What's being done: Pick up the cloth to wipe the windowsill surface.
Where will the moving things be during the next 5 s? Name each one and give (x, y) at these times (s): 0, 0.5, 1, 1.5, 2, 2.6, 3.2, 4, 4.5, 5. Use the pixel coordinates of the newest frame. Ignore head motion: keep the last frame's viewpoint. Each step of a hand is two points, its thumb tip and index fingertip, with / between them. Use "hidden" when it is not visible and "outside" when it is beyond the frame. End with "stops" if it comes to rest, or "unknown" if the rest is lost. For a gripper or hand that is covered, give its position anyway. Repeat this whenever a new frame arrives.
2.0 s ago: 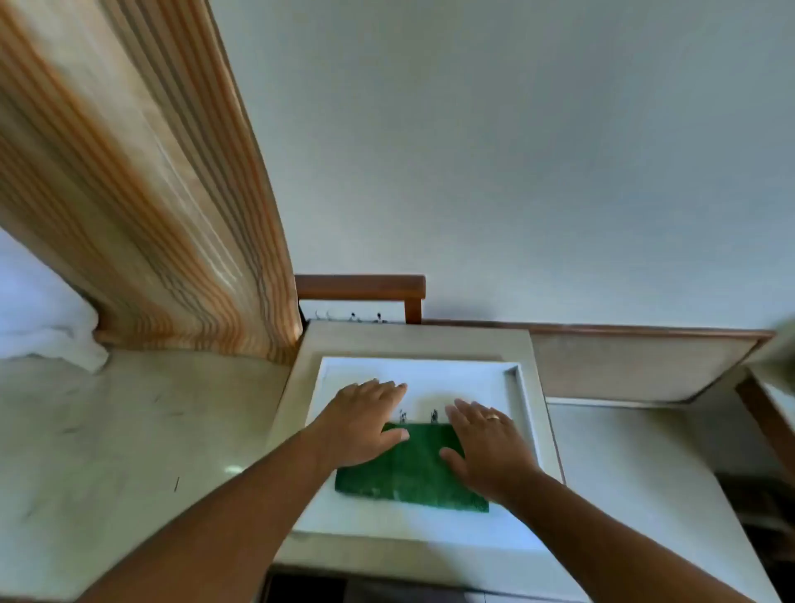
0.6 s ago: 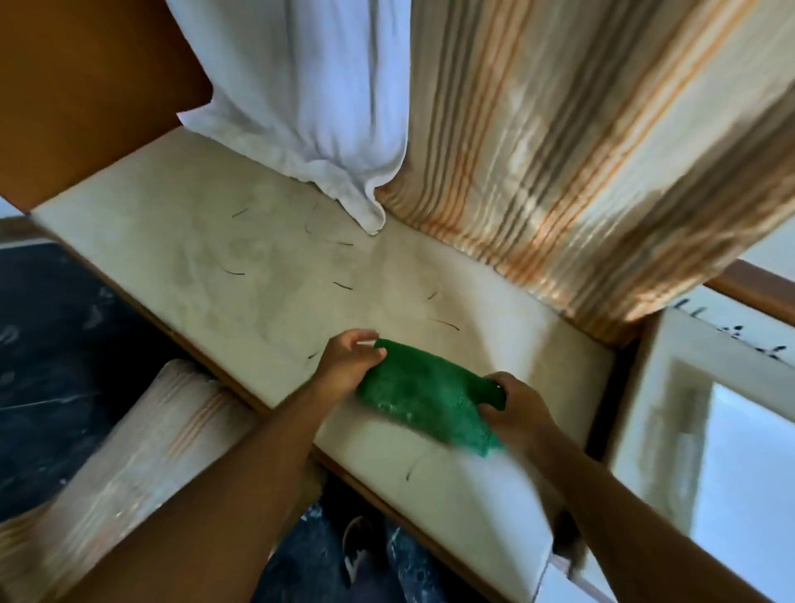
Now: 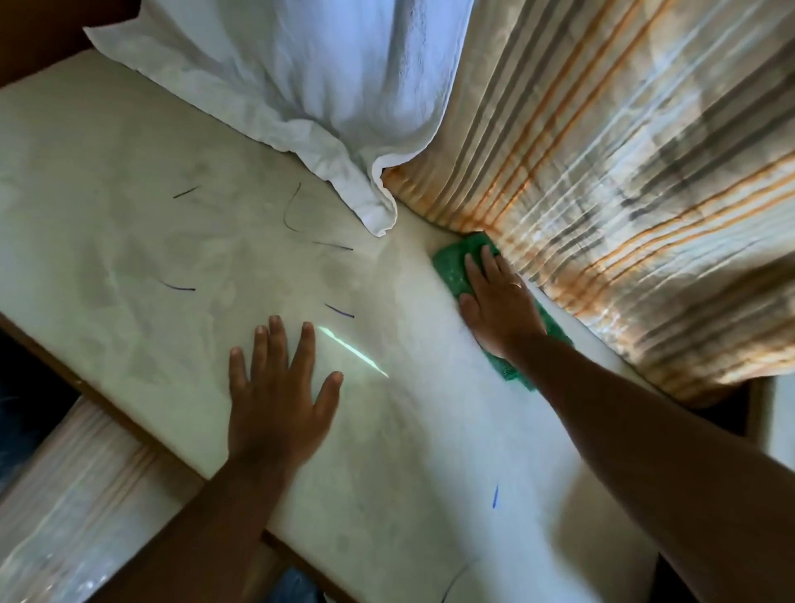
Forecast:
green folded cloth: (497, 311) (498, 332) (465, 564) (450, 585) outside (492, 536) (335, 402) (332, 371) (320, 500) (351, 431)
left hand: (330, 375)/(301, 327) (331, 375)/(301, 328) (331, 373)/(300, 325) (330, 375)/(301, 328) (335, 378)/(302, 330) (312, 375)/(296, 324) (158, 269)/(119, 236) stops
right hand: (464, 293)/(474, 258) (468, 319)/(464, 285) (428, 578)/(404, 522) outside/(388, 547) outside/(449, 572) (475, 475)/(492, 437) (309, 367)/(317, 338) (319, 344)/(321, 304) (312, 479)/(289, 439) (353, 420)/(317, 377)

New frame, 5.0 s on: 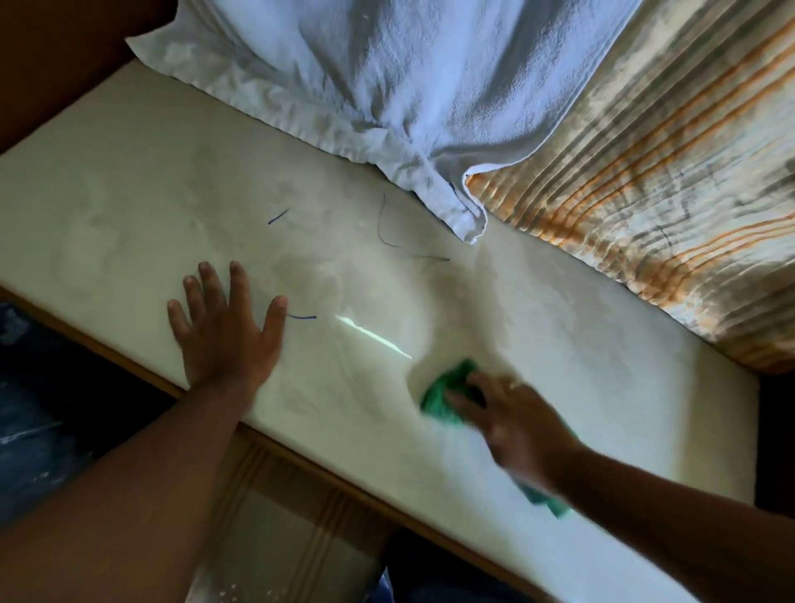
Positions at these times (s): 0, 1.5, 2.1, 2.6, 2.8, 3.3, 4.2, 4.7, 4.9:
green folded cloth: (494, 435) (399, 244) (390, 250) (393, 221) (430, 331) (368, 389) (335, 276) (308, 230) (313, 250)
left hand: (277, 301)/(231, 270) (264, 282)/(222, 249) (209, 250)/(165, 227) (208, 251)/(164, 224) (209, 249)/(164, 227) (209, 249)/(163, 226) (197, 252)/(163, 225) stops
right hand: (490, 424)/(451, 389) (373, 215)/(370, 191) (344, 234)/(349, 199) (360, 197)/(354, 173) (394, 316)/(379, 298) (323, 392)/(313, 395) (299, 257)/(285, 242) (277, 200)/(261, 182) (281, 224)/(269, 208)

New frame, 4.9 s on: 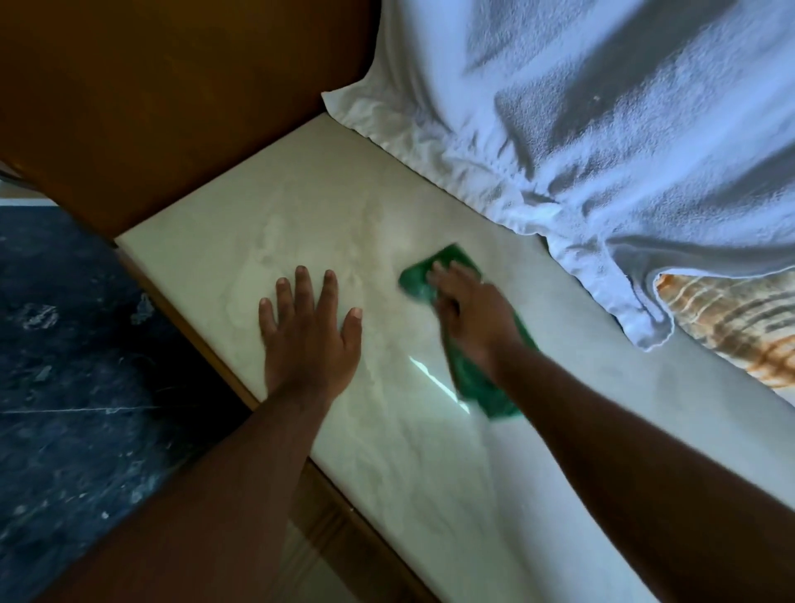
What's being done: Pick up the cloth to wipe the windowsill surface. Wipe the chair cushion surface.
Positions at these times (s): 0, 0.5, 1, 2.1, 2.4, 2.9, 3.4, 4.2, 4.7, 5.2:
green folded cloth: (467, 331) (455, 399) (489, 494) (527, 560) outside (246, 580) (255, 592) outside (362, 591) outside
left hand: (351, 312)/(323, 273) (349, 311)/(323, 273) (350, 317)/(323, 281) (501, 491)/(454, 430) outside/(293, 589) (172, 588)/(161, 578) outside/(163, 559) outside/(156, 563) (256, 580)/(243, 528) (255, 576)/(241, 525)
right hand: (441, 297)/(430, 276) (422, 364)/(405, 349) (441, 460)/(427, 438) (540, 601)/(567, 575) outside (261, 593)/(260, 538) (228, 602)/(209, 571) outside (342, 580)/(337, 536) outside/(299, 594)

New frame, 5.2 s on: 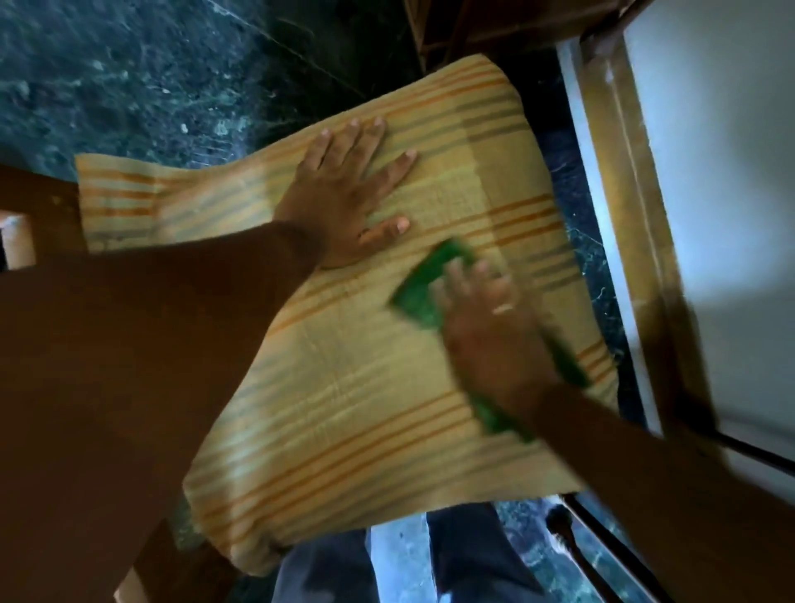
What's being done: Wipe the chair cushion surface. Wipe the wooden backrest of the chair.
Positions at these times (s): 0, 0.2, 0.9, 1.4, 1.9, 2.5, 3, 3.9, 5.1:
green folded cloth: (487, 338) (546, 294) (349, 247) (263, 261) (393, 255) (347, 420) (411, 384) (478, 596) hidden
left hand: (405, 218)/(405, 150) (399, 216)/(390, 151) (270, 343)/(186, 331) (274, 349)/(194, 328) (242, 252)/(189, 203) (260, 186)/(255, 131) (335, 262)/(335, 202) outside/(351, 412) unknown
right hand: (456, 327)/(436, 282) (521, 263)/(533, 213) (308, 256)/(282, 227) (229, 291)/(178, 279) (363, 289)/(333, 261) (319, 452)/(275, 438) (360, 420)/(342, 378) outside/(614, 580) unknown

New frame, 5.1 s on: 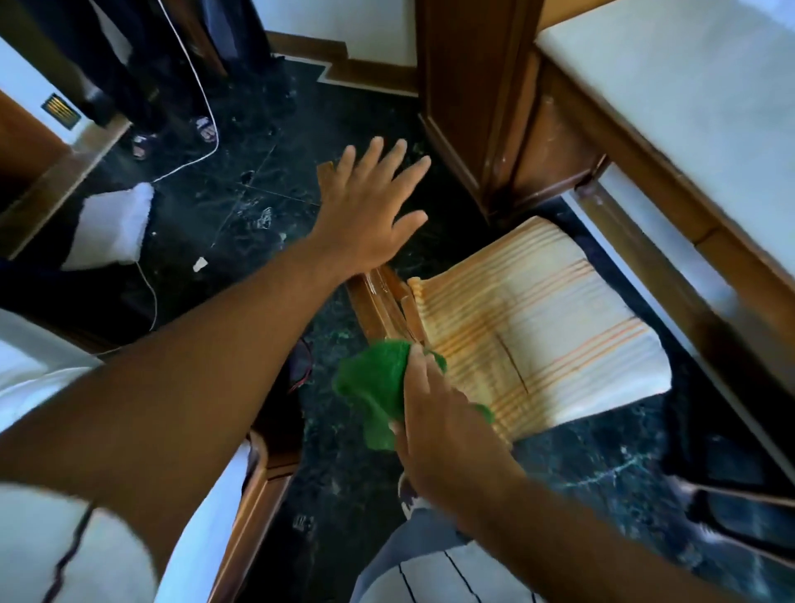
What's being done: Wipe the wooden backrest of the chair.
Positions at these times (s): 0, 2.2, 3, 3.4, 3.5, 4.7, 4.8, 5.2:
green folded cloth: (397, 393) (415, 406) (356, 251) (355, 319) (355, 343) (352, 260) (334, 204) (339, 246)
left hand: (420, 213)/(418, 159) (403, 199)/(393, 159) (350, 128)/(351, 110) (348, 129)/(356, 107) (347, 132)/(357, 108) (373, 242)/(367, 256) (364, 178)/(350, 194) (371, 215)/(393, 219)
right hand: (390, 421)/(412, 343) (431, 403)/(427, 349) (358, 221)/(353, 183) unknown

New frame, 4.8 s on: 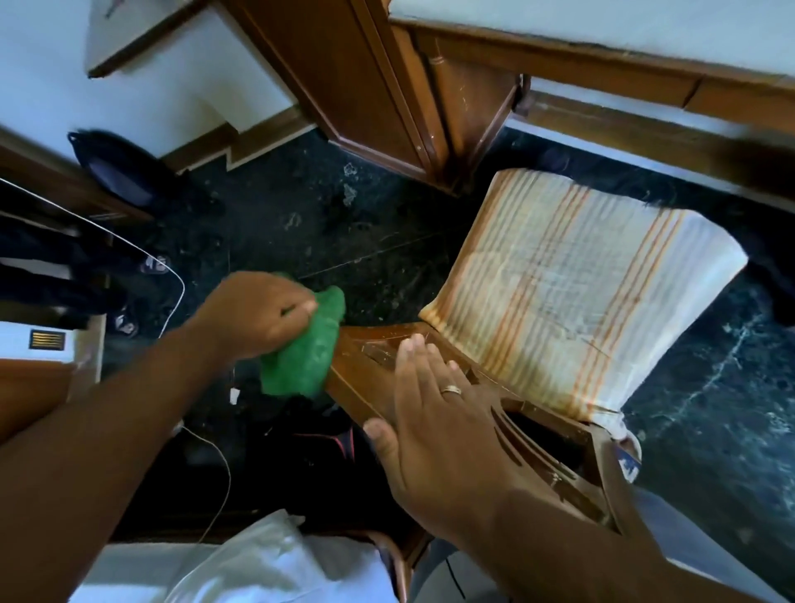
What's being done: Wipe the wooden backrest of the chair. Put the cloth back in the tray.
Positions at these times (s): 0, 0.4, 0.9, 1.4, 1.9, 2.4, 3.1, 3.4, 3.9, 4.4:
green folded cloth: (302, 341) (334, 386) (376, 348) (421, 367) (421, 336) (378, 336) outside outside outside hidden
left hand: (314, 302)/(312, 313) (344, 336)/(368, 314) (298, 234)/(302, 199) (316, 242)/(321, 208) (313, 249)/(318, 211) (336, 237)/(346, 252) (749, 188)/(760, 160) outside outside unknown
right hand: (366, 419)/(399, 344) (367, 367)/(366, 323) (357, 327)/(359, 317) (409, 364)/(401, 347) (417, 321)/(420, 318) (370, 313)/(363, 331) outside outside unknown

